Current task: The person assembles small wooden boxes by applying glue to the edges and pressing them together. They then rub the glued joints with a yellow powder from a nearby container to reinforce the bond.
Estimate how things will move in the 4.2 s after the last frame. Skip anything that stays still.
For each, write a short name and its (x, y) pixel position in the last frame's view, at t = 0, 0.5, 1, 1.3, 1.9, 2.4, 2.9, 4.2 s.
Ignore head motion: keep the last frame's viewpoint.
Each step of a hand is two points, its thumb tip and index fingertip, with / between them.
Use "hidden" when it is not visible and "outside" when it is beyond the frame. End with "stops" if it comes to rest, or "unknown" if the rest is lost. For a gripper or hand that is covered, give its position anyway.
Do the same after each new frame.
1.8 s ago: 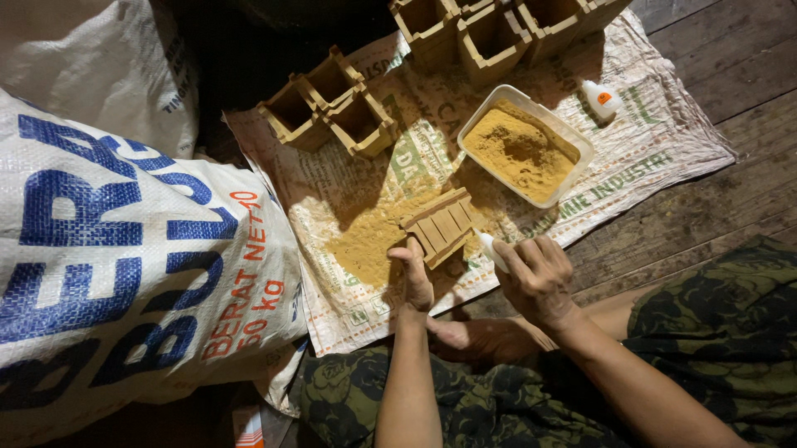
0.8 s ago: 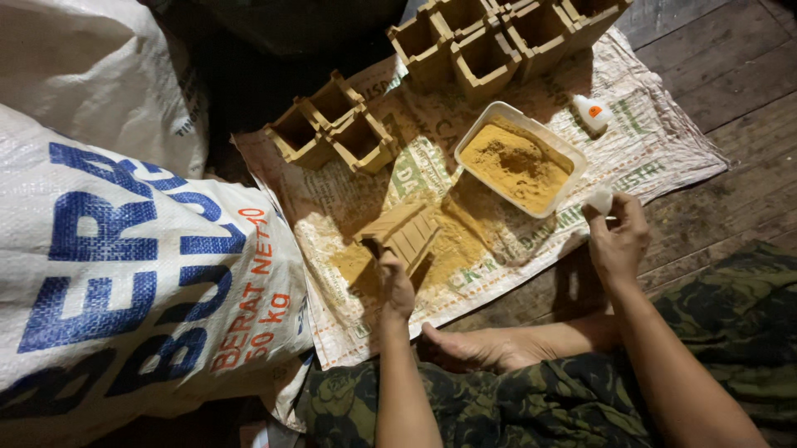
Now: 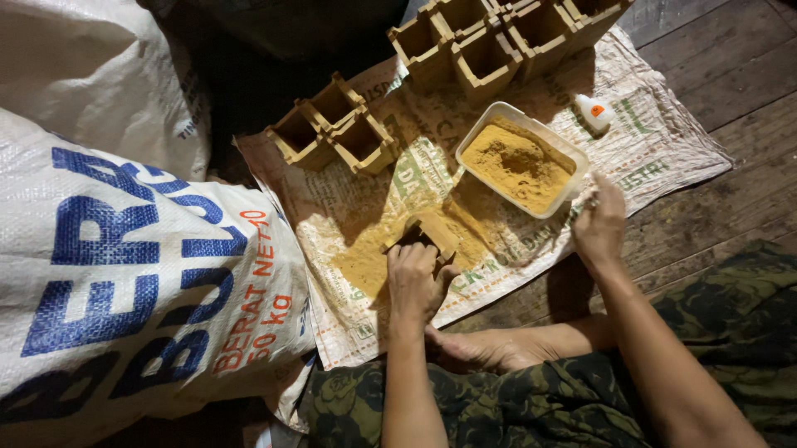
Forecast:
small grooved wooden box: (427, 239) (447, 240) (466, 257) (463, 260) stops
left hand: (460, 282)/(437, 268) (469, 280)/(454, 269) (400, 266)/(390, 255) (469, 298)/(426, 228) (475, 289)/(424, 228) (461, 298)/(430, 229) stops
right hand: (590, 207)/(594, 177) (457, 245)/(465, 227) (494, 243)/(491, 230) (489, 241)/(483, 232) (530, 188)/(530, 192) (489, 237)/(487, 232) (482, 238)/(481, 230) (521, 188)/(523, 187)

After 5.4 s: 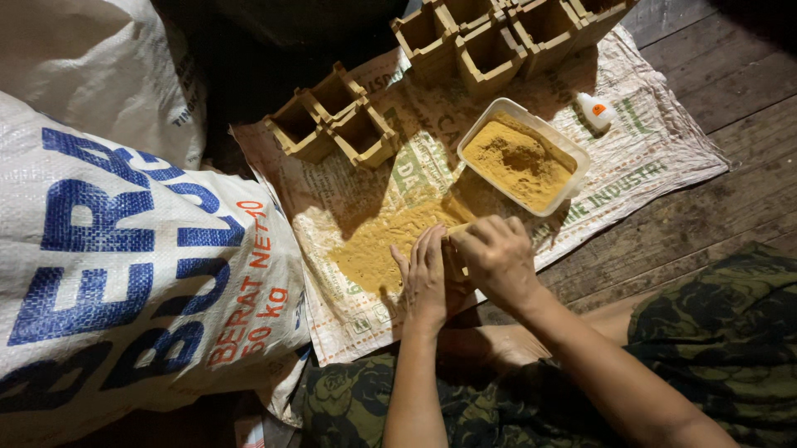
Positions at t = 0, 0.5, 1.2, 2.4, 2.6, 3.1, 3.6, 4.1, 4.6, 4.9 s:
left hand: (435, 282)/(443, 230) (462, 265)/(441, 231) (462, 273)/(439, 232) (456, 289)/(420, 224) (455, 288)/(420, 223) (460, 287)/(422, 223) (458, 288)/(421, 223) (461, 272)/(411, 225) stops
right hand: (462, 241)/(460, 243) (470, 255)/(460, 248) (469, 258)/(449, 248) (513, 237)/(513, 239) (495, 258)/(494, 257) (487, 257)/(490, 251) (504, 227)/(495, 218) (526, 190)/(521, 196) (519, 180)/(522, 180) (520, 183)/(525, 190)

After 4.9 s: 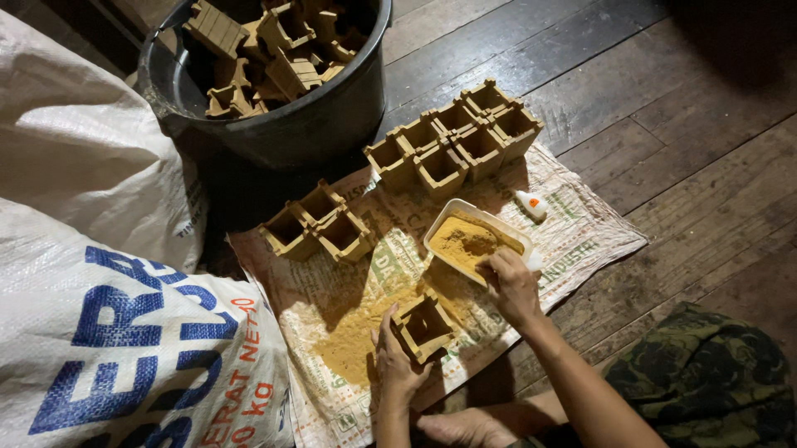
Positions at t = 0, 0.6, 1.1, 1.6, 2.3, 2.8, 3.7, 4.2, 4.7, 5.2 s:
left hand: (441, 356)/(392, 307) (437, 356)/(394, 306) (441, 352)/(396, 306) (440, 359)/(393, 306) (433, 361)/(395, 309) (434, 359)/(395, 305) (405, 344)/(394, 307) (402, 347)/(392, 305) (396, 342)/(393, 305) (387, 340)/(393, 306)
right hand: (480, 265)/(485, 271) (487, 278)/(479, 274) (477, 287)/(478, 285) (467, 301)/(465, 298) (455, 317)/(458, 316) (433, 350)/(438, 348) (424, 351)/(423, 353) (411, 386)/(422, 351) (429, 358)/(424, 346) (418, 361)/(419, 353)

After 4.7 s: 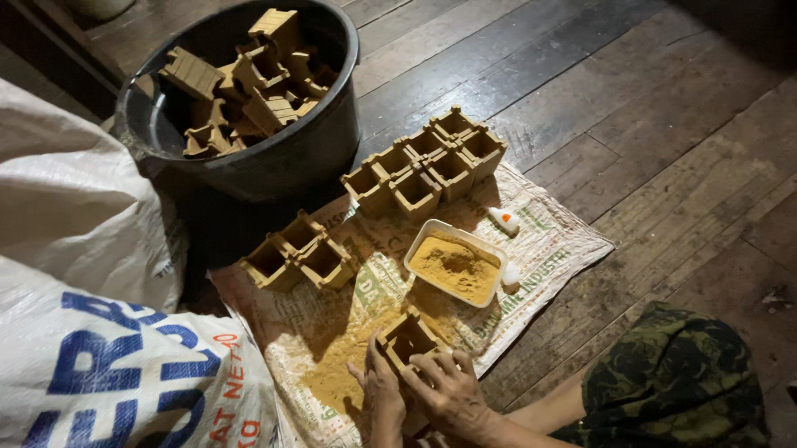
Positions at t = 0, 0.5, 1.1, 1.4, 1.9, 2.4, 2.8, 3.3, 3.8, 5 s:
small white glue bottle: (511, 276) (511, 276) (511, 276) (511, 276) (511, 269) (527, 264) (500, 290) (468, 319) (457, 336) (458, 354)
left hand: (382, 369)/(376, 332) (373, 368)/(377, 332) (425, 368)/(369, 334) (420, 381)/(370, 339) (418, 380)/(368, 336) (417, 384)/(363, 338) (417, 380)/(362, 339) (415, 382)/(373, 335) stops
right hand: (413, 381)/(407, 370) (402, 386)/(403, 377) (445, 362)/(448, 346) (525, 300)/(531, 282) (504, 265)/(512, 272) (519, 267)/(531, 266) (497, 299)/(498, 288) (472, 331)/(467, 313) (460, 345)/(457, 328) (468, 357)/(464, 351)

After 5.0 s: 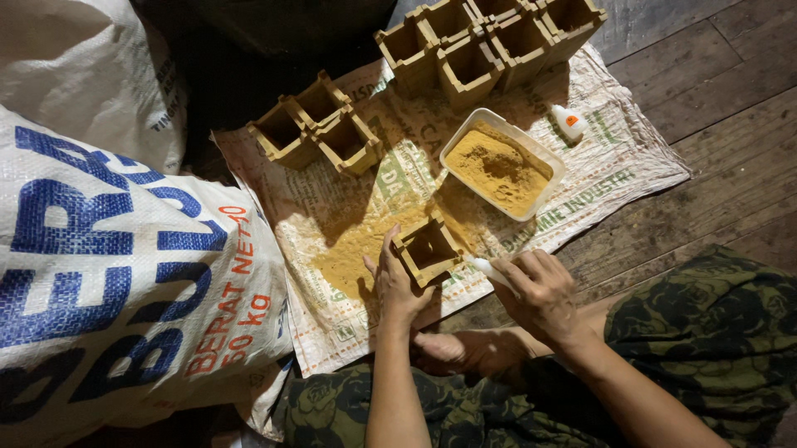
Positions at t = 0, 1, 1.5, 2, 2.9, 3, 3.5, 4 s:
small white glue bottle: (489, 269) (488, 241) (475, 240) (481, 237) (436, 260) (437, 260) (441, 257) (453, 281)
left hand: (435, 286)/(397, 229) (439, 289)/(404, 231) (440, 292)/(405, 232) (439, 288)/(405, 232) (429, 278)/(412, 234) (426, 282)/(413, 234) (434, 278)/(414, 234) (437, 284)/(407, 232)
right hand: (497, 273)/(495, 266) (500, 245)/(496, 236) (486, 241)/(483, 234) (491, 241)/(490, 234) (452, 262)/(445, 254) (457, 259)/(451, 252) (459, 257)/(454, 250) (471, 279)/(469, 274)

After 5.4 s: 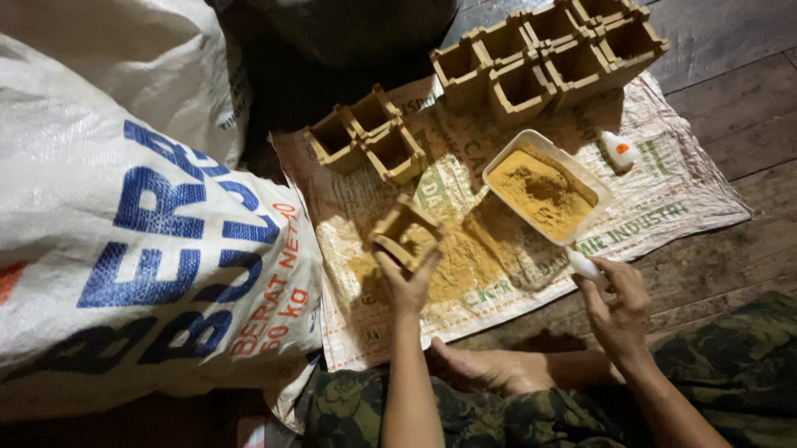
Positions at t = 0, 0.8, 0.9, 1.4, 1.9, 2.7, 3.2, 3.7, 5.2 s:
small grooved wooden box: (406, 235) (350, 179) (349, 171) (349, 204) (346, 209) (346, 178) stops
small white glue bottle: (584, 266) (607, 255) (603, 251) (606, 251) (605, 251) (613, 236) (610, 233) (610, 234) (602, 242)
small grooved wooden box: (462, 75) (462, 75) (462, 75) (462, 75) (462, 75) (462, 75) (452, 68) (434, 78) (464, 273)
left hand: (447, 247)/(397, 235) (374, 194)/(319, 174) (375, 201)/(365, 181) (353, 214)/(337, 219) (329, 204)/(328, 205) (418, 129)/(412, 113) (456, 111)/(461, 83) (441, 111)/(430, 99) (447, 289)/(441, 269)
right hand: (578, 276)/(590, 260) (602, 263)/(613, 253) (602, 262)/(611, 251) (600, 259)/(611, 249) (603, 261)/(613, 249) (608, 242)/(623, 233) (593, 241)/(614, 225) (610, 250)/(636, 221) (510, 251)/(508, 253)

